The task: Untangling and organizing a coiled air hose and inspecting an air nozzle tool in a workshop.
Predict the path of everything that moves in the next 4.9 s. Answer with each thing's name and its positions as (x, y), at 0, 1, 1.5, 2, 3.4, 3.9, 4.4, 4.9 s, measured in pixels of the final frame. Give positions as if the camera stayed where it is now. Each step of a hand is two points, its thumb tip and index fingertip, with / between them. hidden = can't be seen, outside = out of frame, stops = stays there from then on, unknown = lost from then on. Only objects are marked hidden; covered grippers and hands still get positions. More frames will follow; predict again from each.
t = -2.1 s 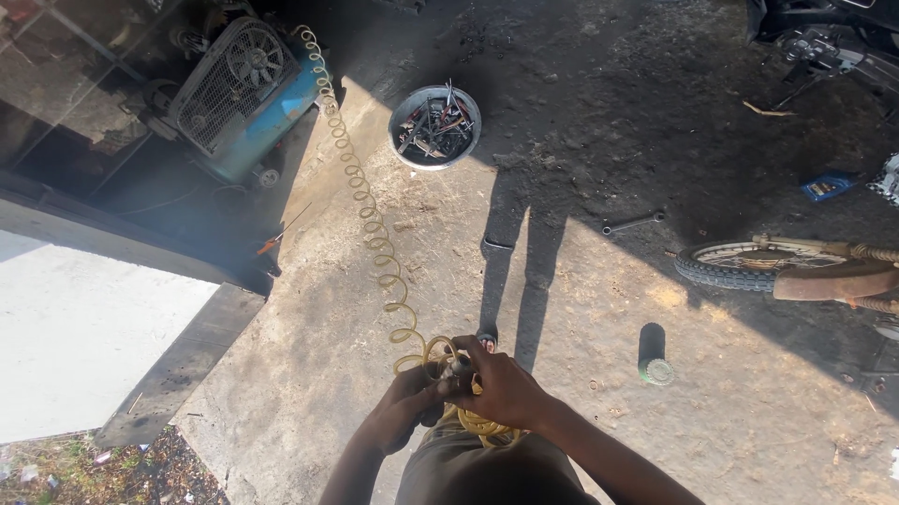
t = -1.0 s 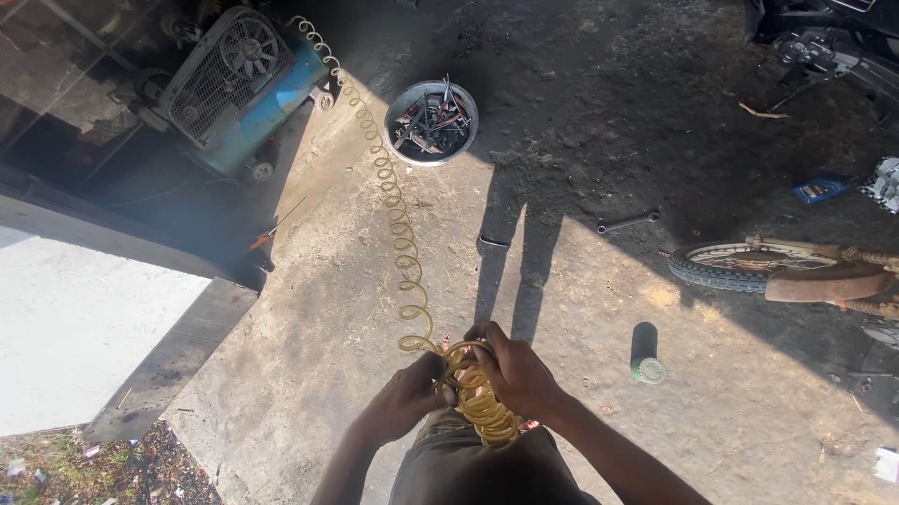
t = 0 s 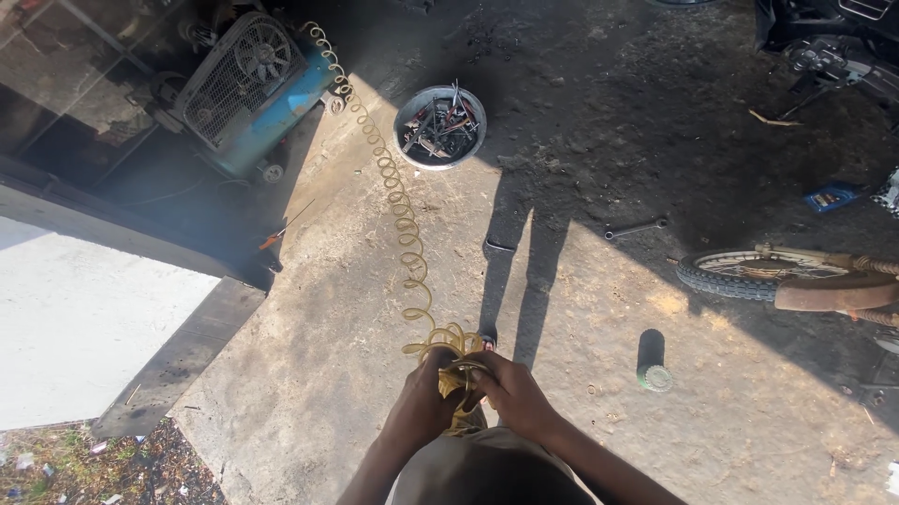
yellow coiled air hose: (426, 323) (464, 370) outside (765, 345) (586, 423) outside outside outside
left hand: (466, 392)/(454, 363) (374, 335)/(371, 328) (388, 269)/(392, 260) (725, 453)/(746, 377) (652, 470)/(656, 454) outside outside outside

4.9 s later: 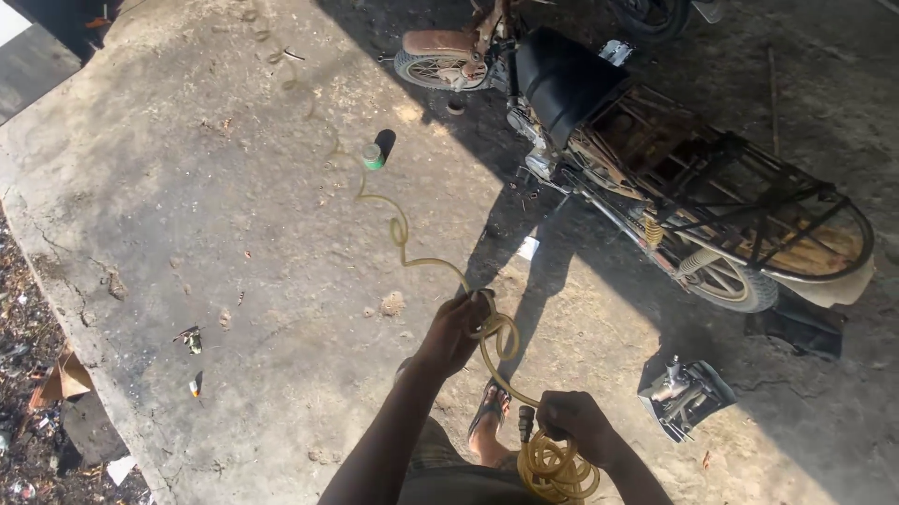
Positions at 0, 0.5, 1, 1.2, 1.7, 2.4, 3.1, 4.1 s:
yellow coiled air hose: (452, 269) (375, 263) (303, 255) (329, 253) (428, 288) (443, 286) (376, 276) (490, 266)
left hand: (468, 298)/(491, 297) (374, 277)/(391, 291) (279, 284)/(295, 295) (303, 281)/(319, 281) (463, 348)/(464, 351) (452, 386)/(450, 397) (405, 301)/(411, 290) (479, 315)/(490, 294)
right hand: (549, 407)/(548, 423) (598, 451)/(601, 465) (732, 422)/(719, 430) (708, 410)/(699, 423) (571, 372)/(555, 363) (482, 381)/(483, 378) (530, 383)/(521, 393) (558, 382)/(556, 359)

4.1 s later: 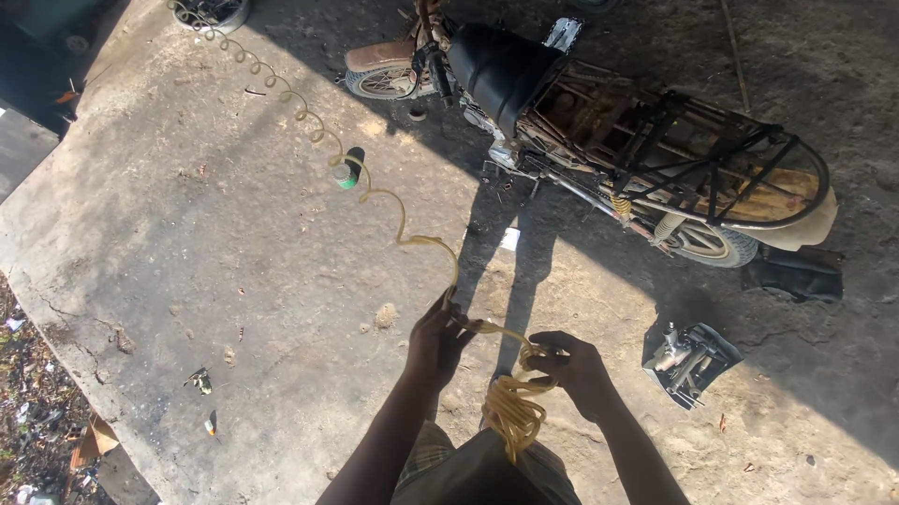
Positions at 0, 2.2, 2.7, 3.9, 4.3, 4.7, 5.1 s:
yellow coiled air hose: (452, 261) (438, 326) (469, 346) (433, 406) (457, 374) (411, 401) (497, 368)
left hand: (448, 310)/(458, 288) (534, 418)/(555, 409) (623, 497)/(631, 491) (503, 439)/(468, 444) (485, 420)/(485, 402) (475, 446)/(478, 441) (448, 336)/(449, 322)
right hand: (534, 363)/(531, 341) (646, 398)/(644, 399) (484, 349)/(471, 367) (545, 437)/(517, 454) (571, 480)/(577, 495) (596, 308)/(591, 318) (559, 471)/(556, 475)

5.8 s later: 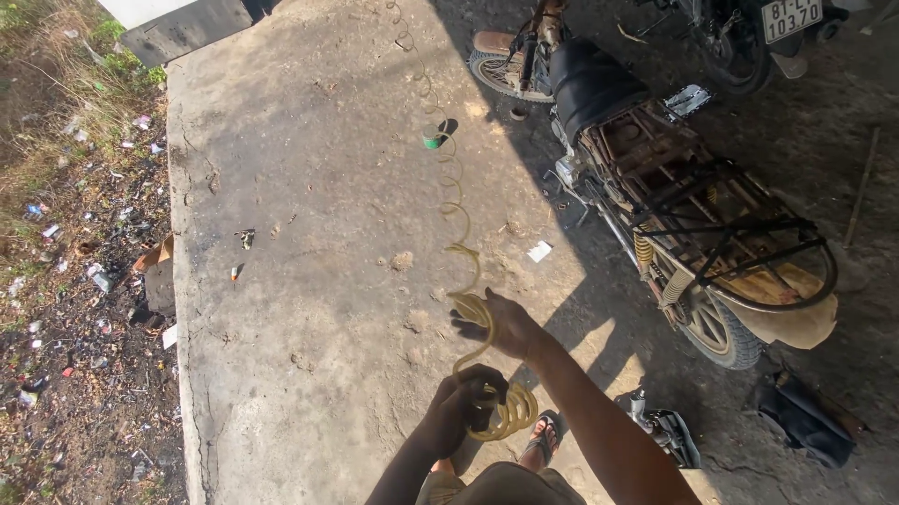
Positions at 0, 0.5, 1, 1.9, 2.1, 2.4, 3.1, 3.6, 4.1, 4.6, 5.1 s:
yellow coiled air hose: (469, 302) (503, 302) (462, 277) (463, 289) (448, 295) (437, 292) (457, 295) (457, 302) (443, 302) (418, 297) (451, 295)
left hand: (480, 390)/(502, 388) (505, 461)/(514, 438) (495, 350)/(502, 334) (461, 398)/(457, 410) (376, 346)/(385, 345) (384, 356)/(391, 349) (479, 402)/(478, 386) (472, 344)/(476, 341) (478, 333)/(484, 337) (454, 368)/(458, 341) (428, 330)/(433, 331)
right hand: (490, 293)/(462, 304) (497, 337)/(479, 352) (504, 421)/(484, 445) (473, 298)/(467, 314) (445, 345)/(446, 362) (432, 345)/(433, 361) (472, 284)/(465, 275) (493, 380)/(447, 397) (480, 392)/(468, 387) (469, 383)/(469, 368) (465, 413)/(458, 424)

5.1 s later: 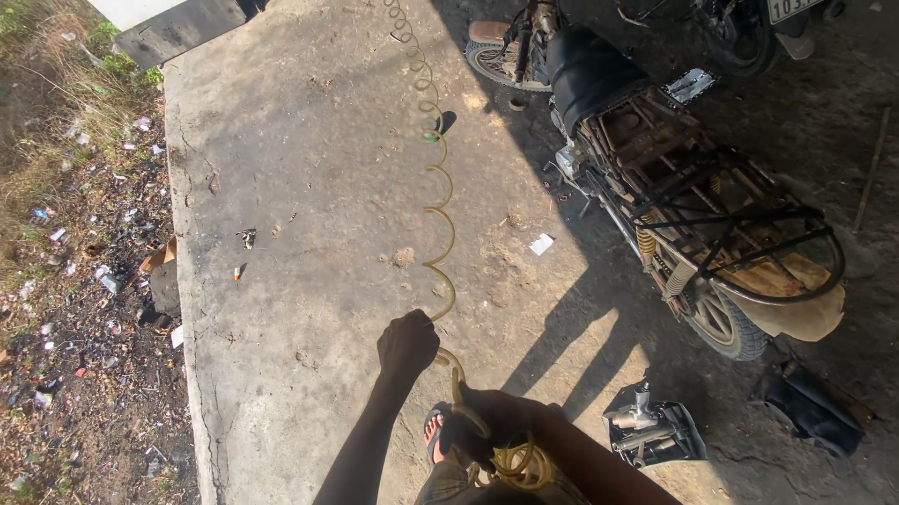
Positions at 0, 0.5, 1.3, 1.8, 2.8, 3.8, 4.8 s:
yellow coiled air hose: (451, 297) (435, 299) (412, 296) (441, 295) (406, 295) (380, 325) (435, 291)
left hand: (429, 334)/(435, 335) (422, 354)/(440, 345) (429, 346)/(421, 332) (419, 342)/(421, 354) (401, 335)/(392, 341) (357, 288)/(360, 281) (458, 312)/(467, 293)
right hand: (470, 417)/(463, 429) (492, 345)/(492, 354) (521, 368)/(515, 375) (465, 401)/(455, 371) (468, 392)/(466, 362) (446, 427)/(462, 425) (442, 422)/(420, 425)

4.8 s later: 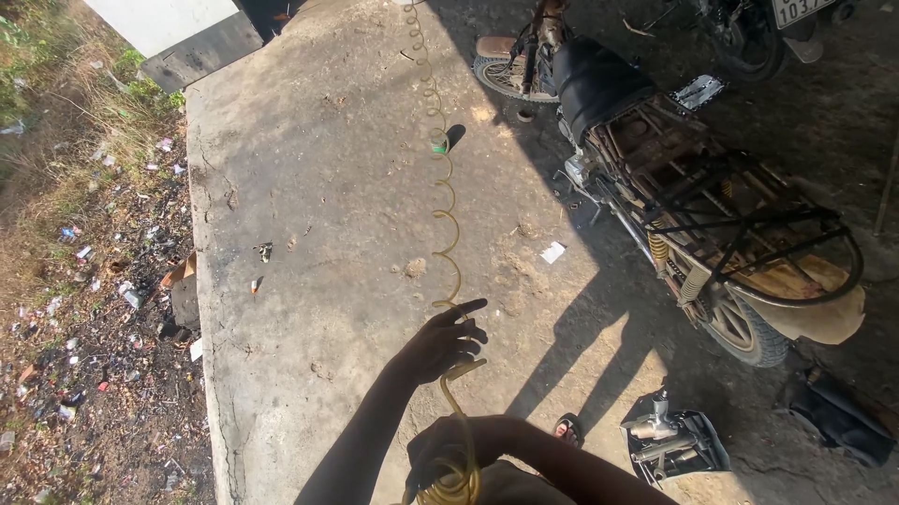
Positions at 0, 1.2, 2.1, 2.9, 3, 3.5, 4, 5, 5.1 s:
yellow coiled air hose: (449, 300) (398, 299) (519, 299) (474, 314) (474, 317) (433, 309) (493, 329) (424, 301) (442, 313)
left hand: (472, 322)/(481, 303) (412, 356)/(421, 339) (483, 413)/(505, 425) (497, 385)/(469, 396) (493, 370)/(478, 379) (439, 340)/(444, 337) (473, 410)/(485, 397) (418, 328)/(419, 313) (425, 335)/(435, 327)
right hand: (454, 432)/(433, 435) (493, 370)/(486, 373) (521, 350)/(518, 350) (502, 389)/(498, 371) (503, 394)/(503, 368) (538, 459)/(527, 453) (539, 307)/(538, 306) (672, 439)/(649, 426) (737, 390)/(708, 386)

